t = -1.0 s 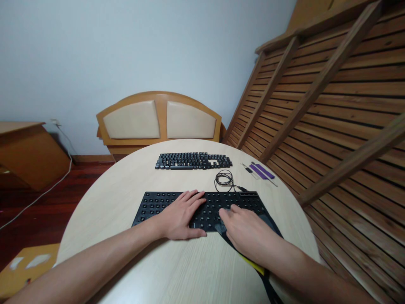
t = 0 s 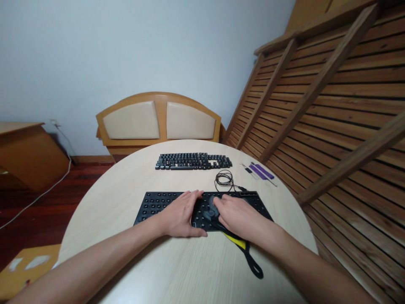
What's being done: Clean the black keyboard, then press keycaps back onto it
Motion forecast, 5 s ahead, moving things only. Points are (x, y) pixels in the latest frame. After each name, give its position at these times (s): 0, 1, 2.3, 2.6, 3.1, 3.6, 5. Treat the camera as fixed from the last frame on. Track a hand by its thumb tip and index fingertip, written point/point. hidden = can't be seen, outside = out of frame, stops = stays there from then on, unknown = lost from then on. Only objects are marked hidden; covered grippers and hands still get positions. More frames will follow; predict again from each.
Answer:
gray and yellow cleaning cloth: (223, 226) (214, 223) (208, 222) (208, 227) (206, 229) (202, 223) (203, 218)
left hand: (206, 239)/(206, 194) (207, 243)/(205, 185) (196, 194)/(198, 190) (202, 201)/(201, 194) (201, 197)/(206, 196) (204, 200)/(201, 187) (213, 215)/(207, 197)
right hand: (223, 212)/(217, 208) (218, 212)/(212, 208) (211, 190)/(213, 193) (209, 194)/(211, 195) (208, 197)/(205, 192) (210, 191)/(214, 184) (222, 203)/(215, 198)

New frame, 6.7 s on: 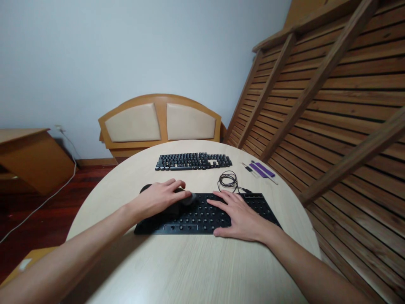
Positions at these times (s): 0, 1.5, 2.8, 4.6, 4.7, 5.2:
gray and yellow cleaning cloth: (161, 216) (164, 213) (194, 214) (203, 225) (202, 224) (199, 223)
black keyboard without keycaps: (208, 214) (213, 208) stops
left hand: (176, 196)/(188, 193) (177, 197)/(186, 199) (213, 200)/(217, 198) (221, 207)/(220, 205) (219, 205)/(218, 204) (215, 201)/(219, 203)
right hand: (215, 236)/(207, 201) (220, 224)/(213, 197) (228, 226)/(224, 188) stops

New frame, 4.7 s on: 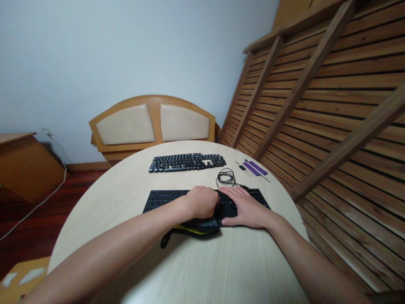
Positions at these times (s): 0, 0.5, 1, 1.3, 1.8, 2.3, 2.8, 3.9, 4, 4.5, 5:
gray and yellow cleaning cloth: (196, 225) (194, 224) (191, 223) (181, 225) (139, 226) (101, 219) (187, 219) (194, 232) (193, 232) (173, 232) (131, 229)
left hand: (213, 205)/(213, 205) (208, 201)/(214, 203) (207, 202)/(206, 204) (198, 202)/(198, 204) (162, 203)/(164, 205) (131, 197)/(133, 198) (207, 202)/(211, 201) (210, 209)/(208, 209) (208, 208)/(207, 209) (188, 207)/(188, 207) (151, 207)/(153, 206)

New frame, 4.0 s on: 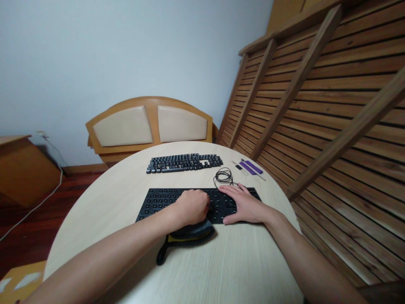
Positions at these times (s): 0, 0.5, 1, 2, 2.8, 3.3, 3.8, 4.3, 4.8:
gray and yellow cleaning cloth: (191, 231) (171, 232) (129, 229) (106, 228) (106, 238) (120, 236) (117, 232) (109, 230) (144, 224)
left hand: (206, 206)/(205, 208) (186, 207)/(185, 207) (149, 207)/(151, 206) (136, 204)/(138, 204) (137, 216)/(141, 218) (146, 211)/(149, 213) (146, 210)/(149, 211) (143, 207)/(145, 209) (171, 205)/(174, 206)

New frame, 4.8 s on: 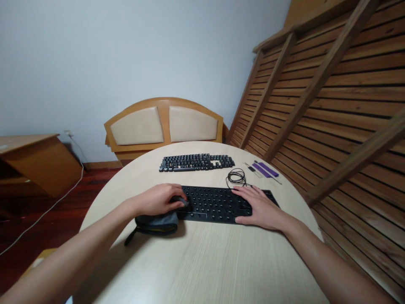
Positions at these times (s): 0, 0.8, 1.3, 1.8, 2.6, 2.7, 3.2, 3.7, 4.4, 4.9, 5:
gray and yellow cleaning cloth: (158, 220) (216, 234) (204, 229) (187, 226) (135, 223) (130, 223) (146, 214) (206, 221) (164, 218) (125, 216) (119, 218)
left hand: (184, 203)/(186, 205) (238, 217)/(234, 214) (223, 212)/(223, 212) (208, 211)/(212, 213) (161, 207)/(166, 209) (155, 207)/(160, 207) (168, 196)/(170, 194) (224, 208)/(225, 209) (184, 204)/(188, 207) (151, 203)/(154, 205) (150, 201)/(152, 202)
right hand: (236, 221)/(230, 192) (240, 231)/(231, 192) stops

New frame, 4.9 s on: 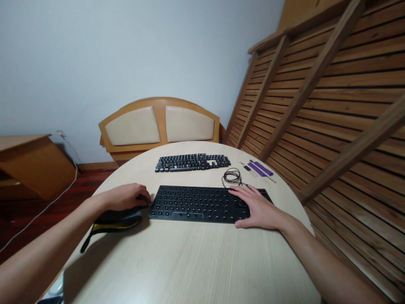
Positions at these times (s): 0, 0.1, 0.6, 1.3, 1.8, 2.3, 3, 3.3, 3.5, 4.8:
gray and yellow cleaning cloth: (119, 218) (113, 220) (162, 228) (192, 229) (195, 230) (211, 235) (163, 236) (130, 237) (103, 234) (198, 216)
left hand: (147, 204)/(150, 206) (145, 202)/(147, 203) (181, 210)/(185, 211) (211, 211)/(216, 210) (212, 214)/(213, 215) (228, 219)/(230, 219) (185, 218)/(189, 223) (155, 216)/(163, 219) (138, 212)/(144, 214) (214, 194)/(217, 193)
right hand: (236, 226)/(228, 192) (236, 225)/(228, 192) (236, 226)/(228, 192) (236, 227)/(228, 192) (236, 227)/(228, 192) (237, 230)/(228, 192) (238, 230)/(228, 191) (238, 229)/(228, 191) (237, 229)/(228, 191) (226, 206)/(222, 193)

